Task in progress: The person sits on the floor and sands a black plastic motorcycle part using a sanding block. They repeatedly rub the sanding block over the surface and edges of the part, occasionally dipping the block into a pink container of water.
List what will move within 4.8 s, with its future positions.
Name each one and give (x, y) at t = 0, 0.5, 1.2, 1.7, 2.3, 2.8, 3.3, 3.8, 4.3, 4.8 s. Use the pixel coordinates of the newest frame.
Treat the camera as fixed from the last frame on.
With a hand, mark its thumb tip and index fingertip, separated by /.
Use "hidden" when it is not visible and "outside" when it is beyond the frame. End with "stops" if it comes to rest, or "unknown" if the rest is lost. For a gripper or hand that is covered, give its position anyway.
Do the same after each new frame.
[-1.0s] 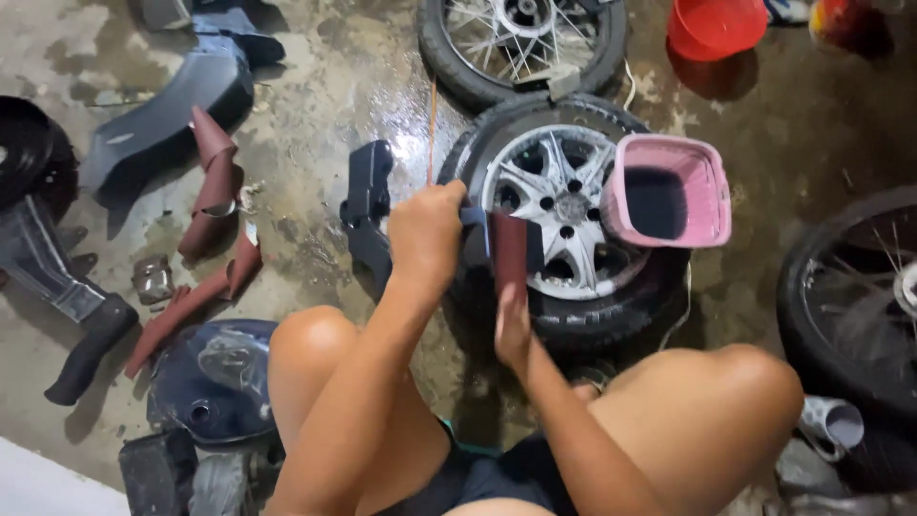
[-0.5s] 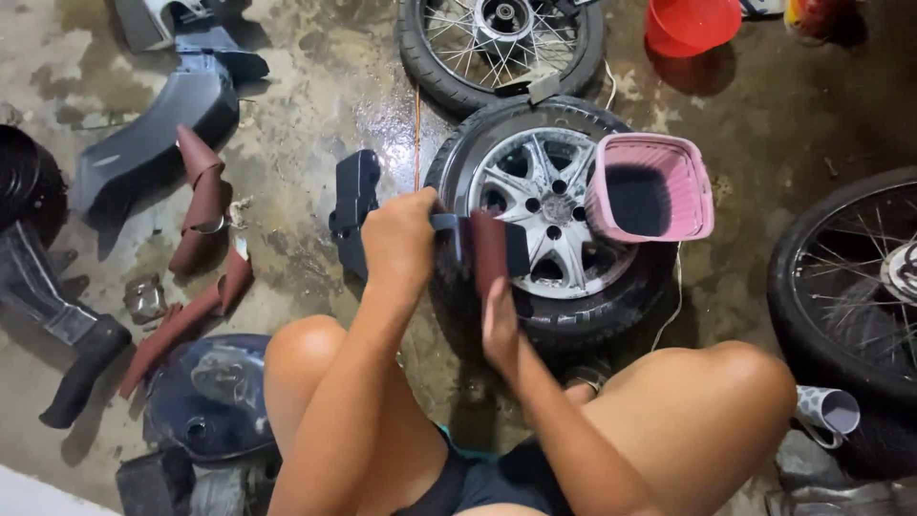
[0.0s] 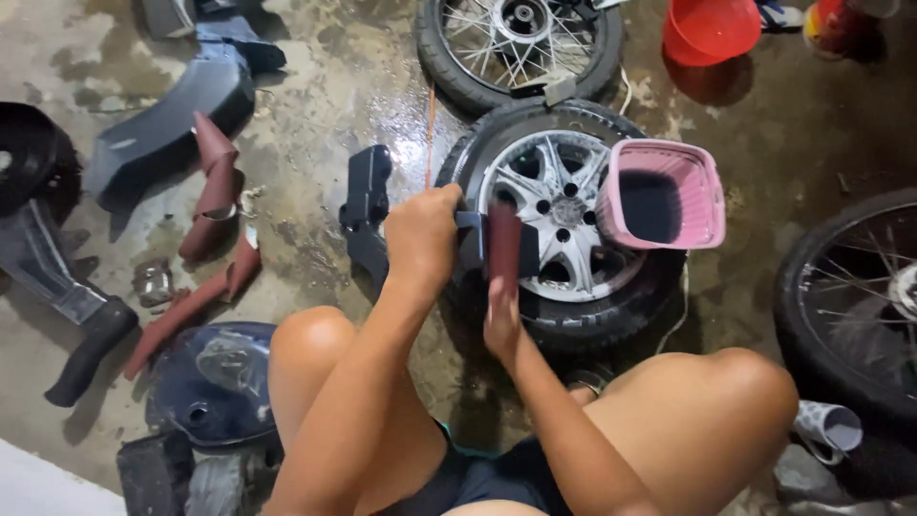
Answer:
reddish-brown sanding block: (503, 249) (499, 275) (499, 279) (496, 266) (495, 256) (498, 239) (494, 249) (492, 259) (498, 234) (494, 234)
right hand: (496, 296)/(491, 277) (492, 313)/(483, 297) (465, 345)/(498, 255) (476, 321)/(518, 245) (495, 300)/(506, 238) (518, 280)/(490, 226) (510, 278)/(513, 218) (510, 305)/(511, 237) (515, 301)/(524, 240) (504, 283)/(520, 242)

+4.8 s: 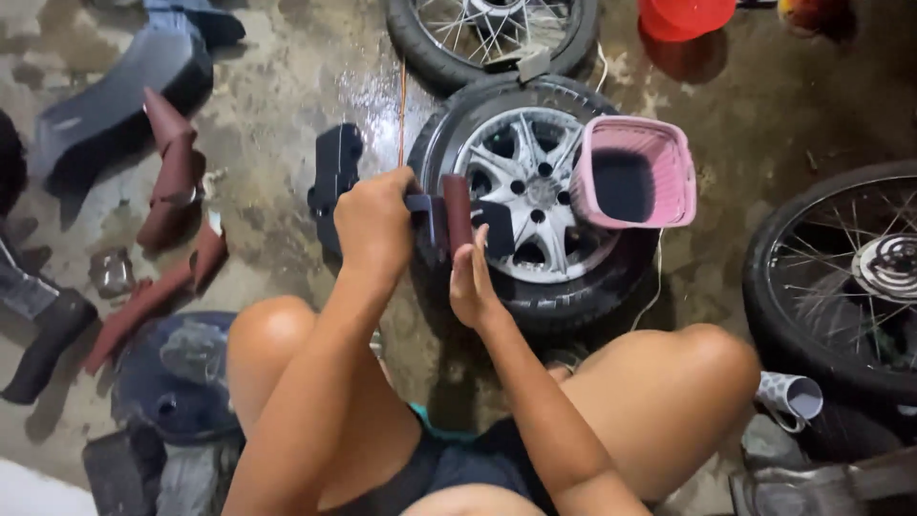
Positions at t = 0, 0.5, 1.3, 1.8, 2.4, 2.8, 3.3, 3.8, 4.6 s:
long black plastic motorcycle guard: (433, 218) (422, 197) (487, 178) (477, 183) (422, 202) (388, 230) (384, 217) (402, 219) (415, 214)
reddish-brown sanding block: (457, 216) (565, 204) (613, 233) (598, 234) (632, 214) (569, 217) (492, 242) (490, 248) (463, 229)
left hand: (395, 194)/(410, 203) (368, 198)/(368, 180) (315, 184)/(320, 181) (321, 189)/(320, 184) (300, 206)/(294, 196) (293, 193)/(297, 214) (326, 201)/(333, 184) (375, 182)/(363, 161) (389, 177)/(376, 150)
right hand: (467, 267)/(485, 224) (551, 213)/(555, 192) (626, 222)/(621, 224) (624, 215)/(630, 200) (683, 209)/(645, 198) (519, 248)/(546, 218) (456, 242)/(477, 222) (455, 271)/(494, 249) (431, 289)/(456, 204)

